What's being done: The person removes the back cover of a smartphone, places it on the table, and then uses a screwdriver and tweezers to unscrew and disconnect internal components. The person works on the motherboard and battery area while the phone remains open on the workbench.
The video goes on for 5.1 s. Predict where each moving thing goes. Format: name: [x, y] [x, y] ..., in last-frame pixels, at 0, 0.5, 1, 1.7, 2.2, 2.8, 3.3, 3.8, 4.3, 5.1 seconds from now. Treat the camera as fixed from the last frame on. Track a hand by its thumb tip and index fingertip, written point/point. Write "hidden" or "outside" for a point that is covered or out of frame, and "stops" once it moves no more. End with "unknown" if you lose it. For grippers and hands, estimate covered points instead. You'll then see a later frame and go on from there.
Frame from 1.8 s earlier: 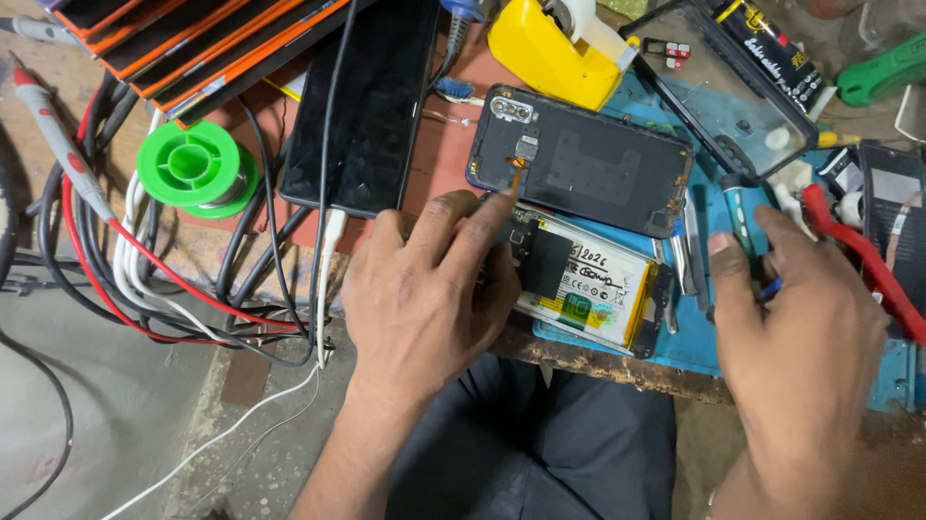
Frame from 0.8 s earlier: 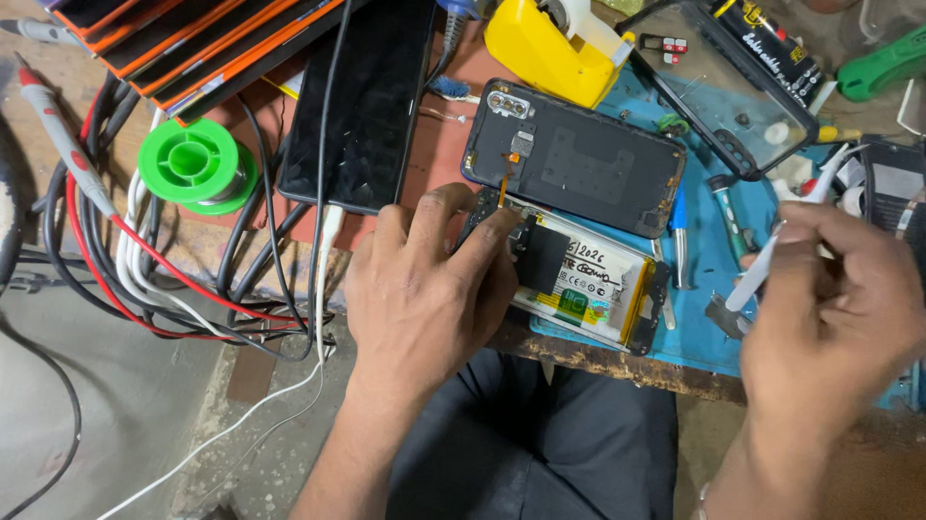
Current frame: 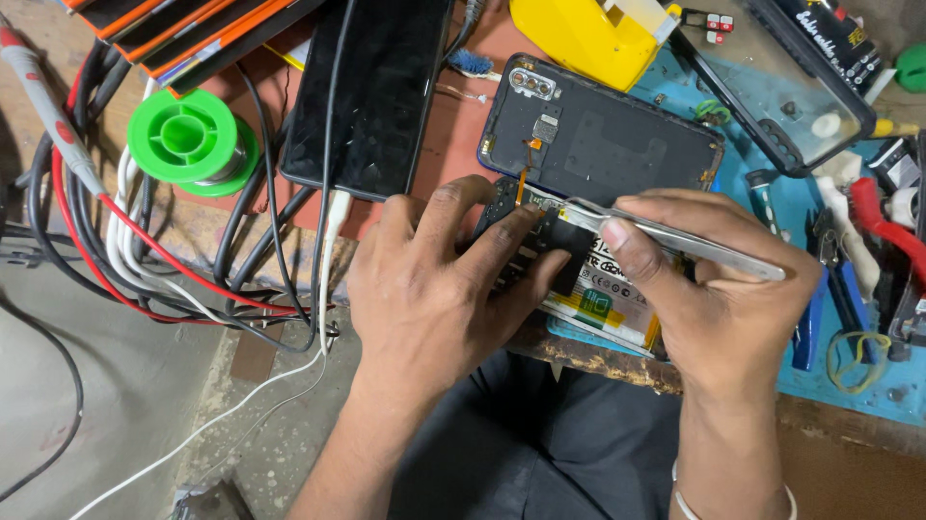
silver curved tweezers: [673, 238] [667, 236] [650, 251] [642, 247] [657, 243] [670, 232] [660, 238] [672, 227] [656, 240] [664, 237]
right hand: [616, 230]/[641, 204] [608, 225]/[631, 206] [601, 239]/[623, 215] [596, 245]/[621, 218] [607, 233]/[629, 212] [609, 215]/[636, 198] [608, 224]/[632, 207] [613, 214]/[637, 201] [606, 235]/[632, 204] [614, 228]/[640, 203]

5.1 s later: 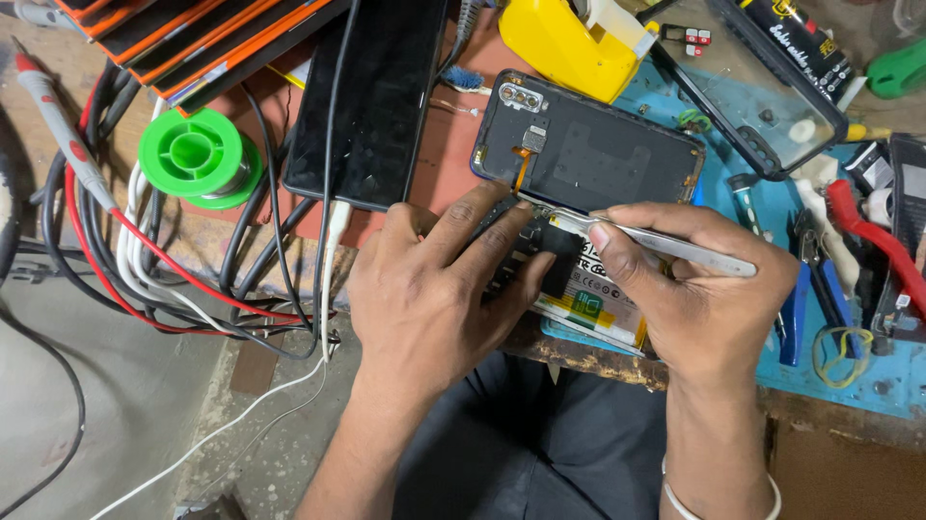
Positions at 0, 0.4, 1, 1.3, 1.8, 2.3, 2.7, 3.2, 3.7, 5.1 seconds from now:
silver curved tweezers: [651, 241] [648, 239] [656, 238] [649, 245] [648, 239] [654, 236] [737, 233] [868, 296] [797, 241] hidden
teal precision screwdriver: [747, 208] [747, 208] [747, 208] [747, 208] [747, 208] [747, 208] [747, 208] [747, 208] [747, 208] [637, 239]
opened smartphone with exposed battery: [569, 270] [570, 268] [572, 268] [572, 272] [572, 271] [573, 271] [575, 278] [577, 281] [588, 287] [568, 282]
left hand: [541, 257]/[518, 206] [537, 251]/[531, 197] [490, 230]/[523, 194] [510, 214]/[527, 190] [499, 226]/[525, 193] [525, 208]/[525, 188] [556, 174]/[560, 151] [552, 322]/[477, 184] [534, 342]/[470, 231] [541, 344]/[480, 258]
right hand: [604, 233]/[627, 209] [599, 236]/[623, 209] [606, 233]/[631, 207] [597, 243]/[621, 214] [600, 237]/[619, 209] [603, 234]/[624, 205] [679, 211]/[720, 190] [794, 261]/[832, 243] [753, 275]/[781, 251] [616, 270]/[730, 209]

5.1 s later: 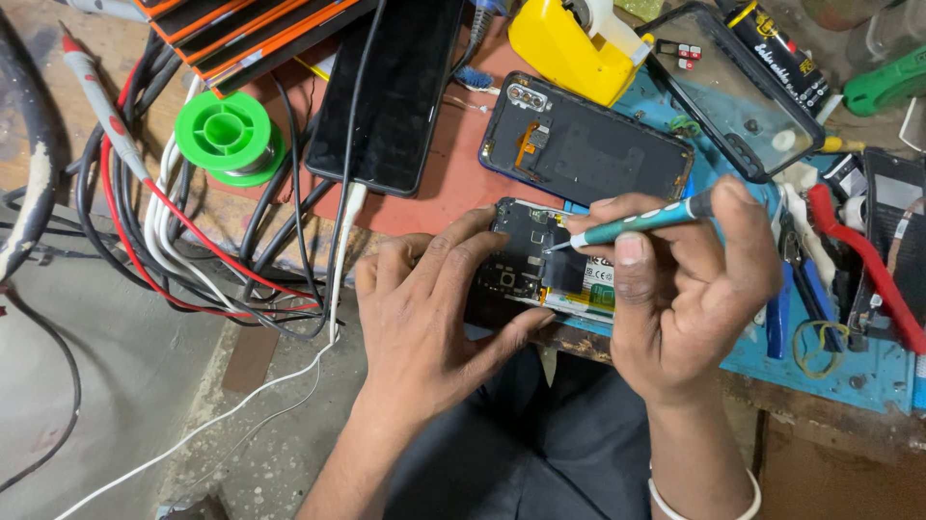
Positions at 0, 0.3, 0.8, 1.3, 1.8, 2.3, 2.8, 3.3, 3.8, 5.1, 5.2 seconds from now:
teal precision screwdriver: [637, 224] [614, 217] [607, 216] [625, 209] [623, 203] [766, 135] [778, 79] [648, 269] [627, 279] [593, 278] [604, 274]
opened smartphone with exposed battery: [572, 264] [571, 266] [583, 267] [586, 265] [583, 261] [587, 275] [582, 268] [586, 260] stops
left hand: [547, 319]/[494, 236] [547, 319]/[496, 236] [558, 266]/[556, 230] [567, 258]/[548, 226] [577, 269]/[528, 224] [586, 271]/[541, 213] [557, 311]/[503, 241] [537, 313]/[499, 240] [536, 314]/[502, 249] [558, 299]/[539, 278] [562, 304]/[536, 270]
right hand: [620, 244]/[721, 181] [577, 247]/[683, 170] [591, 253]/[679, 183] [587, 247]/[710, 157] [587, 235]/[706, 159] [700, 162]/[842, 112] [742, 117]/[790, 63] [608, 292]/[745, 229] [593, 304]/[708, 248] [532, 327]/[646, 267] [555, 311]/[657, 251]

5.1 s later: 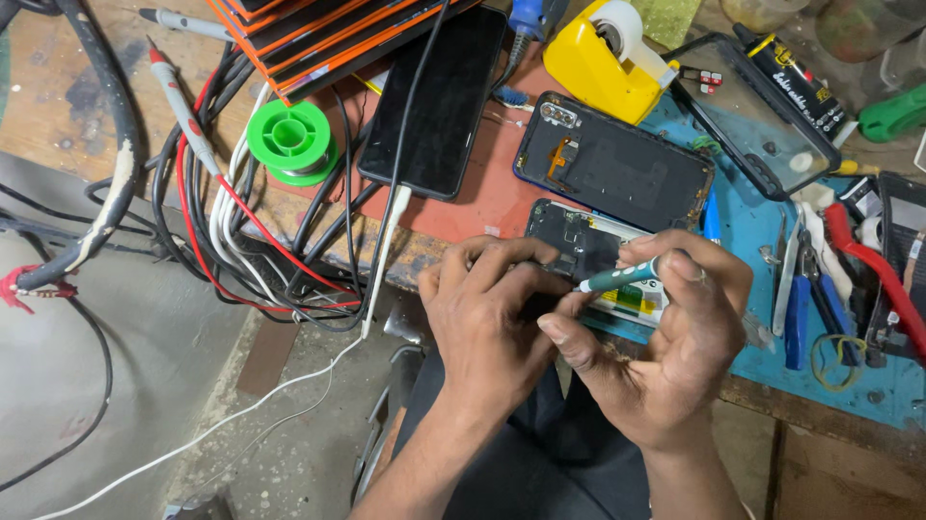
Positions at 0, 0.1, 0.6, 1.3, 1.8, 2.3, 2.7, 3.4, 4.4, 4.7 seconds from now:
teal precision screwdriver: [619, 277] [629, 275] [637, 257] [805, 111] [776, 83] [631, 152] [594, 145] [593, 158] [637, 153] [613, 153]
left hand: [582, 299]/[566, 278] [587, 304]/[563, 271] [595, 314]/[539, 267] [581, 331]/[528, 253] [546, 307]/[503, 247] [548, 302]/[511, 242] [548, 304]/[515, 242] [549, 301]/[512, 253] stops
right hand: [561, 320]/[674, 260] [583, 306]/[683, 248] [613, 292]/[721, 232] [760, 130]/[825, 87] [721, 119]/[788, 63] [593, 177]/[703, 102] [563, 168]/[637, 89] [587, 189]/[626, 114] [602, 185]/[733, 88] [577, 176]/[664, 86]

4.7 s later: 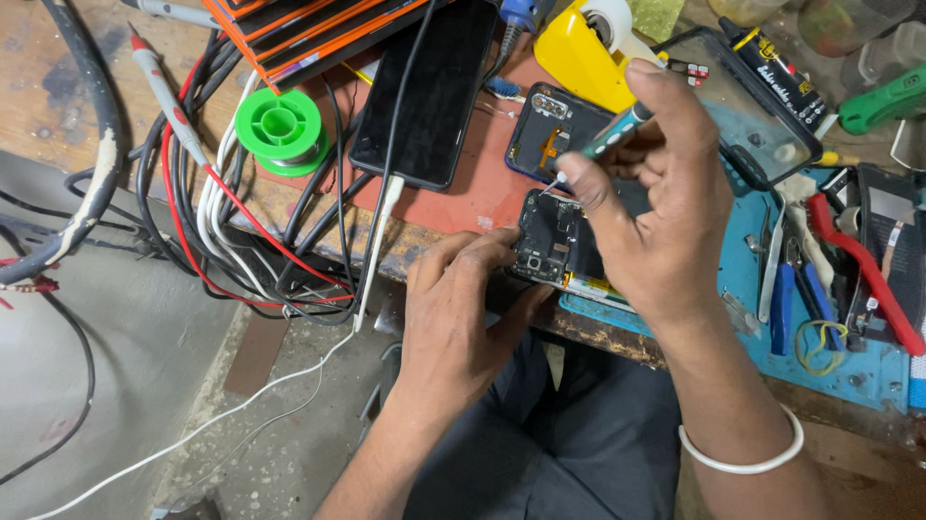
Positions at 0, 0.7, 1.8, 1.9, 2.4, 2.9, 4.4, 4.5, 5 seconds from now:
teal precision screwdriver: [605, 142] [589, 124] [753, 48] [755, 54] [618, 154] [593, 146] [594, 135] [592, 141] [617, 134]
right hand: [570, 166]/[653, 74] [568, 150]/[652, 72] [733, 72]/[768, 17] [735, 74]/[785, 15] [578, 181]/[702, 103] [567, 170]/[657, 90] [562, 166]/[657, 62] [562, 165]/[651, 67] [587, 167]/[704, 64]

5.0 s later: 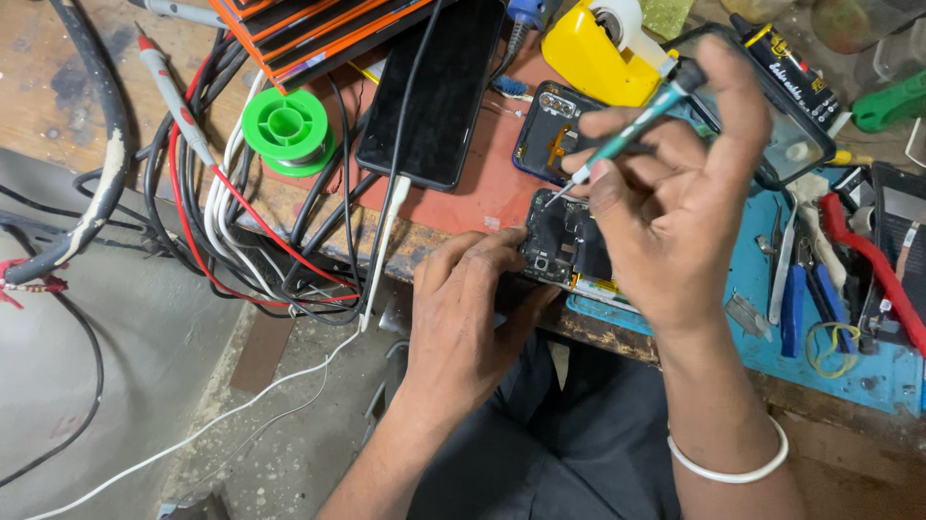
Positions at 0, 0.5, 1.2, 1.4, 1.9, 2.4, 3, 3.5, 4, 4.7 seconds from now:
teal precision screwdriver: [625, 137] [752, 61] [618, 185] [605, 194] [579, 195] [585, 188] [581, 187] [590, 180] [661, 145] [738, 59]
opened smartphone with exposed battery: [596, 256] [613, 258] [582, 257] [573, 258] [583, 256] [593, 254] [599, 254] [599, 253] [599, 257] [618, 266]
left hand: [548, 293]/[517, 257] [549, 294]/[516, 260] [551, 295]/[505, 242] [549, 295]/[503, 243] [548, 293]/[503, 242] [548, 294]/[504, 244] [548, 295]/[506, 245] [546, 294]/[504, 243] [548, 295]/[505, 244] [550, 297]/[508, 249]
right hand: [595, 169]/[714, 67] [728, 84]/[763, 46] [582, 214]/[690, 122] [573, 224]/[667, 141] [560, 222]/[634, 142] [561, 217]/[634, 139] [551, 218]/[630, 129] [555, 216]/[647, 125] [629, 180]/[781, 84] [723, 73]/[757, 28]

